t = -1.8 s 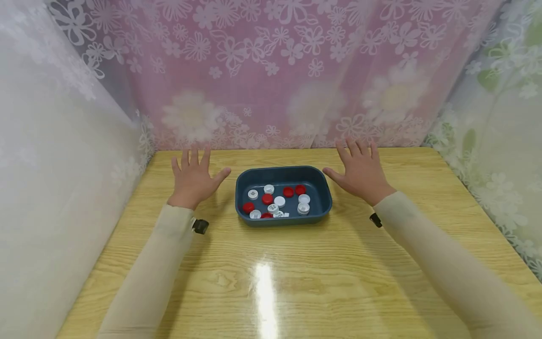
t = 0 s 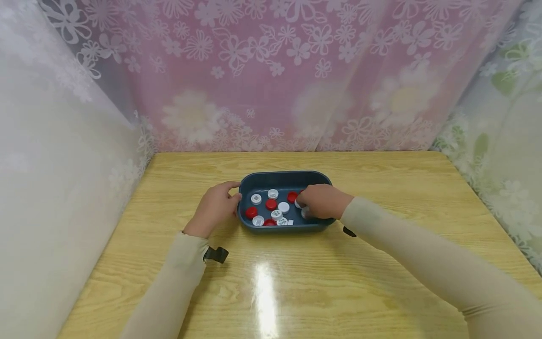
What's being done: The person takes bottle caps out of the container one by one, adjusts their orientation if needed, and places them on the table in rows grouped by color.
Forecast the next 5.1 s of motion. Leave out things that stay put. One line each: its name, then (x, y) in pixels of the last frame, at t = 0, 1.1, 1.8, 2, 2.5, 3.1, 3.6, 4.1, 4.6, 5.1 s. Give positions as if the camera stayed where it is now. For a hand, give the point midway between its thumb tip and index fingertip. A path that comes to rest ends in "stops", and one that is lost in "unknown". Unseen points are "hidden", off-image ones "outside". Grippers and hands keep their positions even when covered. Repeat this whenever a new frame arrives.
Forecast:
white bottle cap with gray code: (306, 213) (304, 187) (305, 185) (308, 183) (299, 175) (300, 180) (263, 223) (254, 252) stops
left hand: (248, 189) (249, 186) (248, 187) (248, 187) (254, 197) (256, 204) stops
right hand: (309, 213) (308, 193) (306, 187) (307, 187) (301, 179) (300, 182) (267, 228) (261, 254) stops

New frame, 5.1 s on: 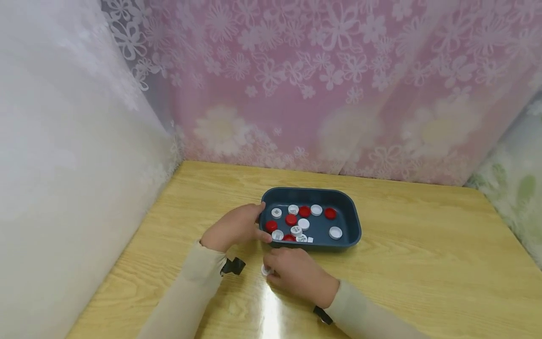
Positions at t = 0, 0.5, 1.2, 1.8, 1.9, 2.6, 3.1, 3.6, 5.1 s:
white bottle cap with green logo: (316, 209) (316, 209) (316, 209) (316, 209) (316, 209) (314, 212) (312, 214) (311, 192) (285, 272)
right hand: (273, 274) (276, 271) (337, 211) (325, 203) (324, 206) (317, 211) (317, 211) (312, 197) (293, 276)

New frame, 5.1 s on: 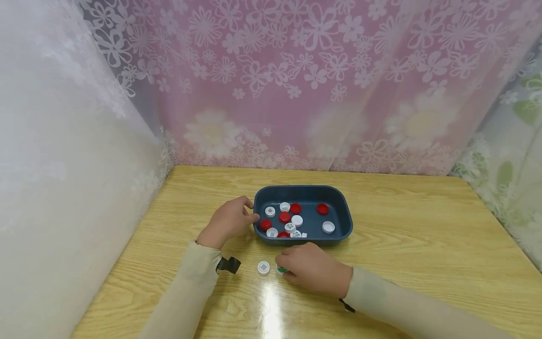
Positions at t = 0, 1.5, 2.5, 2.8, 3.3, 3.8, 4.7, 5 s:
white bottle cap with red logo: (329, 227) (329, 227) (329, 227) (329, 227) (329, 227) (331, 227) (313, 189) (309, 211)
right hand: (289, 272) (329, 186) (328, 202) (322, 206) (328, 225) (333, 225) (316, 193) (315, 212)

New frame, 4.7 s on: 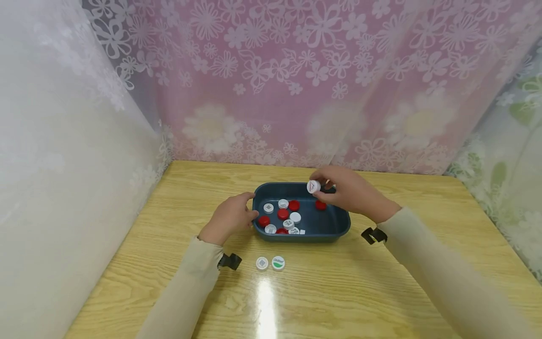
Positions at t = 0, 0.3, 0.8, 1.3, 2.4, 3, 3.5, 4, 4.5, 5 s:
white bottle cap with red logo: (313, 186) (309, 207) (300, 260) stops
white bottle cap with dark code: (268, 207) (268, 207) (268, 207) (268, 207) (268, 207) (268, 207) (268, 207) (275, 202) (283, 195) (292, 188)
right hand: (316, 190) (315, 209) (305, 263) (305, 265) (310, 248) (314, 198) (294, 200) (269, 205) (270, 203) (294, 193)

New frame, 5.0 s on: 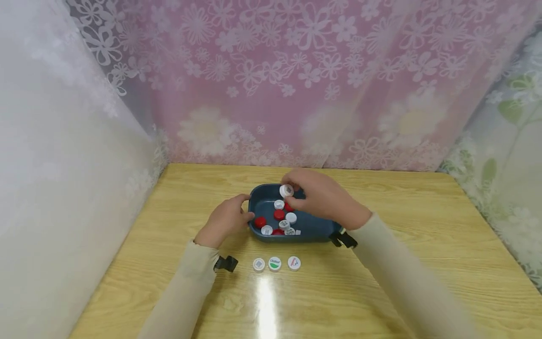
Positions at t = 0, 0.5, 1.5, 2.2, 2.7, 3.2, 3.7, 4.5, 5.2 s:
white bottle cap with dark code: (286, 190) (313, 224) (314, 263) (315, 269) (313, 271) (316, 265) stops
right hand: (288, 195) (317, 229) (321, 265) (320, 262) (320, 264) (316, 257) (306, 216) (285, 202) (280, 207)

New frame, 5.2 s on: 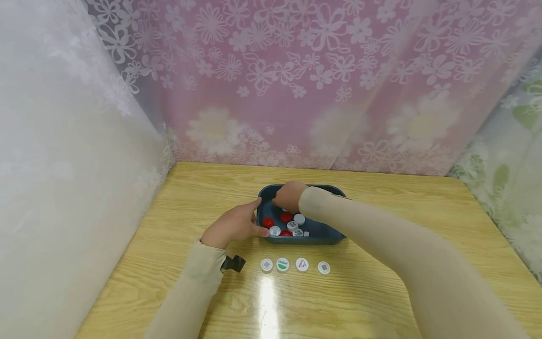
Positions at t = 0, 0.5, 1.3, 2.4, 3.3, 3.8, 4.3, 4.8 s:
white bottle cap with gray print: (285, 209) (284, 201) (326, 192) (347, 244) (342, 270) stops
right hand: (288, 208) (289, 203) (328, 194) (347, 245) (344, 271) (344, 234) (326, 207) (303, 207)

